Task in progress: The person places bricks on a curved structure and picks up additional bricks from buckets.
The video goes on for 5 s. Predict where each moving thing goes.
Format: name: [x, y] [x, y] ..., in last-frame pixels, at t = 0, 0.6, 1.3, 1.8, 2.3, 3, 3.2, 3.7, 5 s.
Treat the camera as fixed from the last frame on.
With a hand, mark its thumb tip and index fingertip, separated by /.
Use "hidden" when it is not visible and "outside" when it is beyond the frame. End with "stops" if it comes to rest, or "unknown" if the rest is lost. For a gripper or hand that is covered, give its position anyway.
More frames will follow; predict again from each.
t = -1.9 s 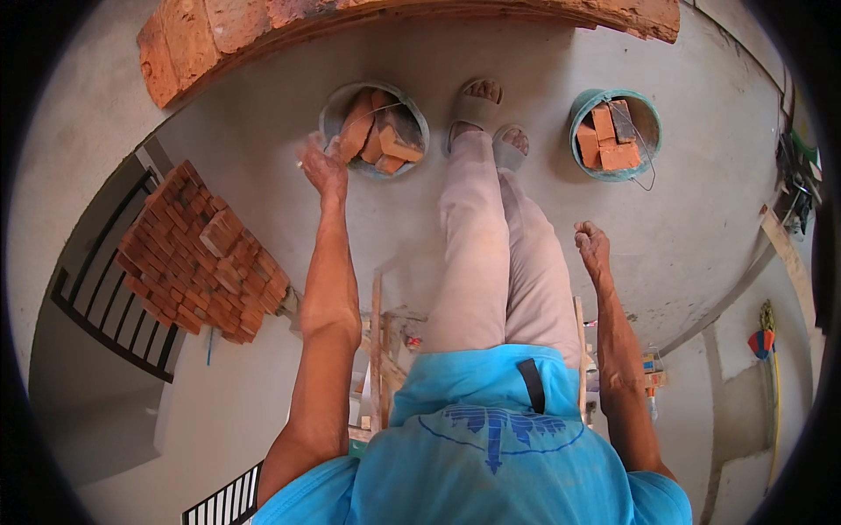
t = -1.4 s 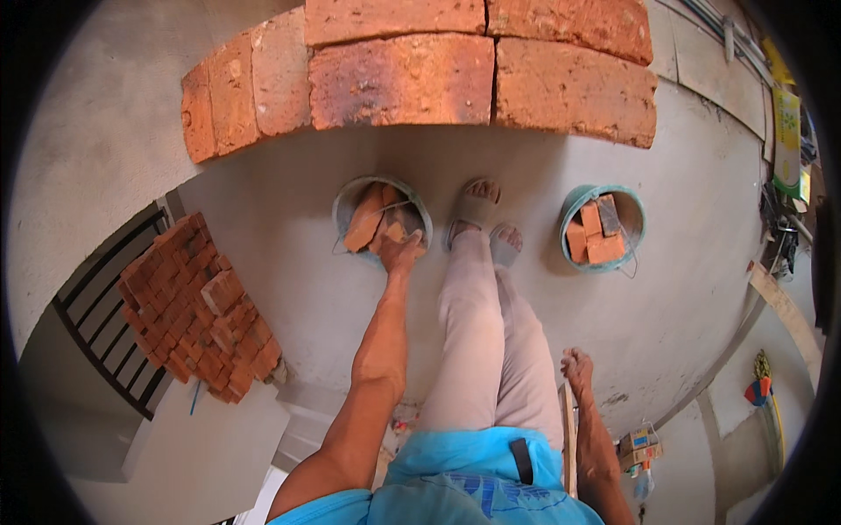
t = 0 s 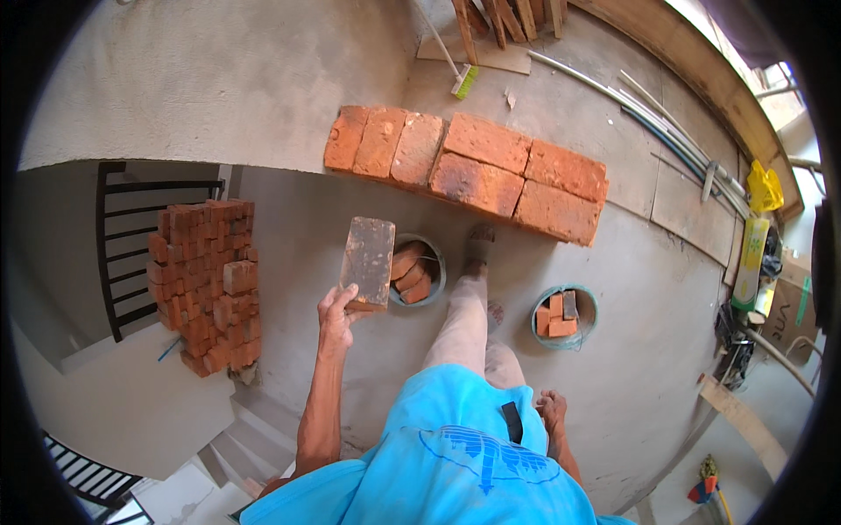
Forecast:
dark-faced brick: [368, 262] [372, 166] [353, 159] [356, 163] [354, 158] [347, 159] [349, 157] [345, 151] [354, 155]
left hand: [353, 286]/[358, 281] [369, 187]/[373, 188] [365, 171]/[372, 176] [372, 175]/[378, 178] [375, 167]/[375, 187] [365, 141]/[334, 186] [365, 143]/[334, 184] [364, 142]/[323, 180] [363, 186]/[339, 206]
right hand: [545, 398]/[542, 392] [559, 373]/[555, 368] [569, 361]/[565, 356] [570, 358]/[567, 358] [565, 359]/[560, 359] [565, 367]/[561, 368] [564, 367]/[560, 367] [562, 369]/[559, 369] [573, 325]/[567, 322]

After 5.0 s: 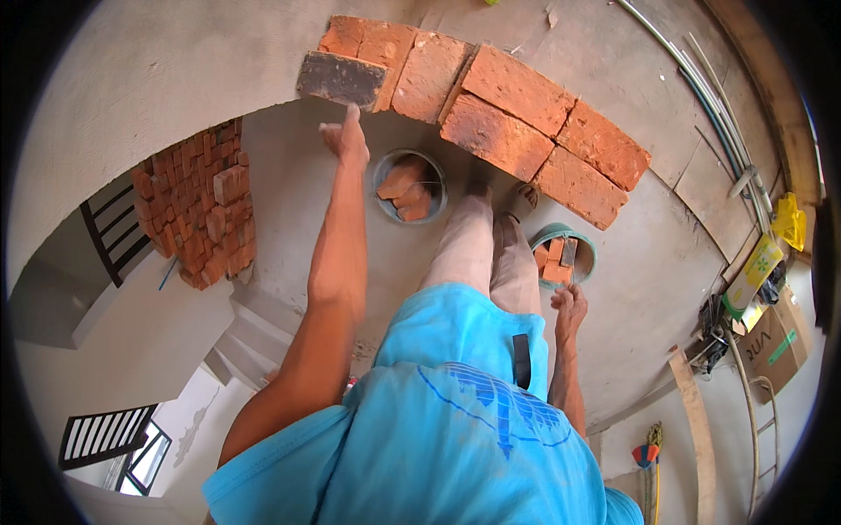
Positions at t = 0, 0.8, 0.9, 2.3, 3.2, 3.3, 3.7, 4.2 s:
orange brick: [398, 179] [398, 179] [398, 179] [383, 250] [452, 125] [425, 77] [377, 37] [365, 30]
left hand: [356, 108]/[329, 127] [421, 233]/[411, 222] [422, 236]/[409, 228] [371, 277]/[350, 237] [386, 267]/[385, 256] [397, 287]/[395, 281] [410, 338]/[411, 335] [412, 328]/[415, 325]
right hand: [566, 292]/[561, 284] [523, 274]/[516, 263] [523, 272]/[516, 261] [438, 265]/[419, 216] [465, 168]/[455, 99] [445, 104]/[438, 46] [389, 57]/[383, 17] [383, 36]/[366, 7]

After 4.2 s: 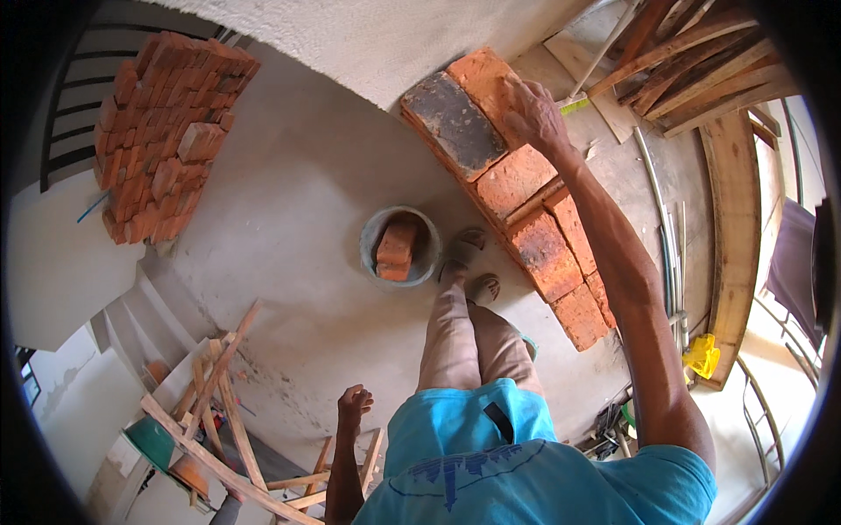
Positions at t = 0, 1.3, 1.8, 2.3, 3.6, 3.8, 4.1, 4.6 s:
orange brick with purple stain: [544, 255] [544, 255] [544, 255] [548, 255] [514, 205] [509, 205] stops
orange brick: [574, 230] [574, 230] [574, 230] [571, 221] [545, 172] [541, 170] stops
left hand: [364, 390]/[363, 385] [399, 284]/[392, 273] [529, 268]/[512, 260] [538, 264]/[519, 260] [498, 215]/[490, 221] [494, 211]/[486, 217] [497, 210]/[488, 216] [562, 324]/[548, 319]
right hand: [508, 112]/[512, 74] [525, 160]/[534, 128] [567, 249]/[598, 212] [584, 217]/[588, 204] [569, 173]/[565, 152] [568, 172]/[564, 148] [578, 181]/[574, 155] [618, 291]/[621, 273]

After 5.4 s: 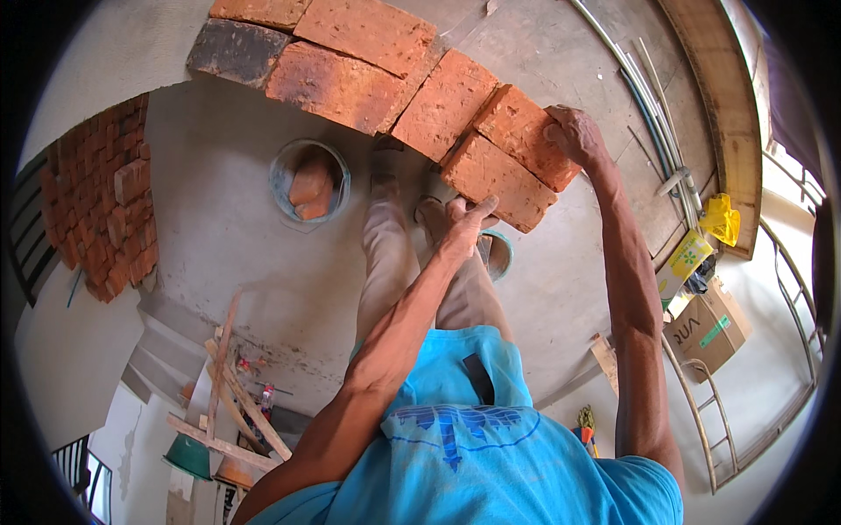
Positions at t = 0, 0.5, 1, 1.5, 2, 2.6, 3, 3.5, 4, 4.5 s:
orange brick: [498, 181] [488, 178] [432, 146] [436, 140] [446, 140] stops
orange brick: [530, 136] [521, 129] [465, 87] [466, 88] [480, 88] stops
left hand: [496, 197]/[488, 191] [485, 194]/[479, 188] [431, 154]/[428, 166] [426, 146]/[430, 161] [371, 90]/[351, 70] [385, 43]/[365, 1] [381, 43]/outside [390, 49]/[374, 1] [384, 48]/[368, 2] [398, 70]/[387, 19]
right hand: [550, 130]/[545, 116] [545, 123]/[542, 108] [505, 85]/[497, 58] [492, 72]/[491, 64] [521, 129]/[544, 107] [473, 59]/[474, 55] [463, 57]/[465, 57] [449, 120]/[480, 83] [445, 115]/[478, 80] [451, 114]/[485, 88]

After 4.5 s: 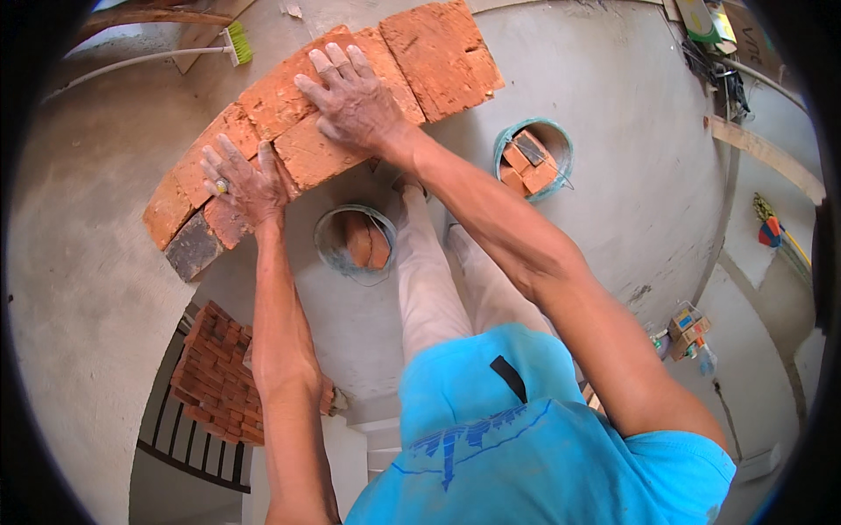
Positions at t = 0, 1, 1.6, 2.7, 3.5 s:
pale orange brick: [357, 241] [357, 241] [357, 241] [355, 240] [369, 263]
right hand: [319, 121]/[299, 83] [440, 244]/[438, 235] [358, 248]/[363, 239] [350, 243]/[358, 230] [376, 273]/[375, 253]

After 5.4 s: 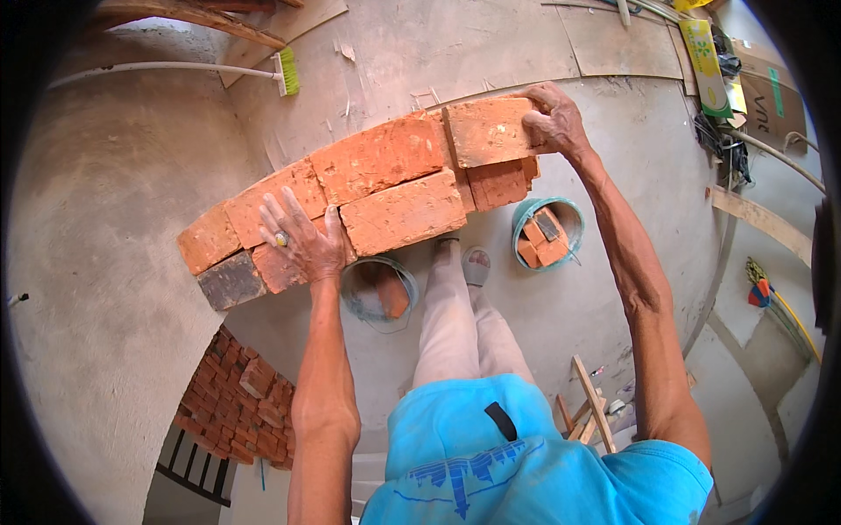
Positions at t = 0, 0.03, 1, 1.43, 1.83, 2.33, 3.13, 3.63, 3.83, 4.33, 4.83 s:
orange brick with grey patch: [393, 294] [393, 294] [393, 294] [393, 294] [393, 294] [393, 294] [391, 295] [389, 292] [390, 297] [482, 328] [535, 206]
right hand: [529, 117]/[520, 95] [527, 118]/[518, 93] [489, 128]/[460, 100] [491, 167]/[469, 130] [490, 314]/[483, 290] [431, 321]/[424, 307] [396, 306]/[397, 298] [387, 290]/[396, 281] [391, 303]/[399, 292] [506, 340]/[505, 305] [589, 215]/[567, 183]

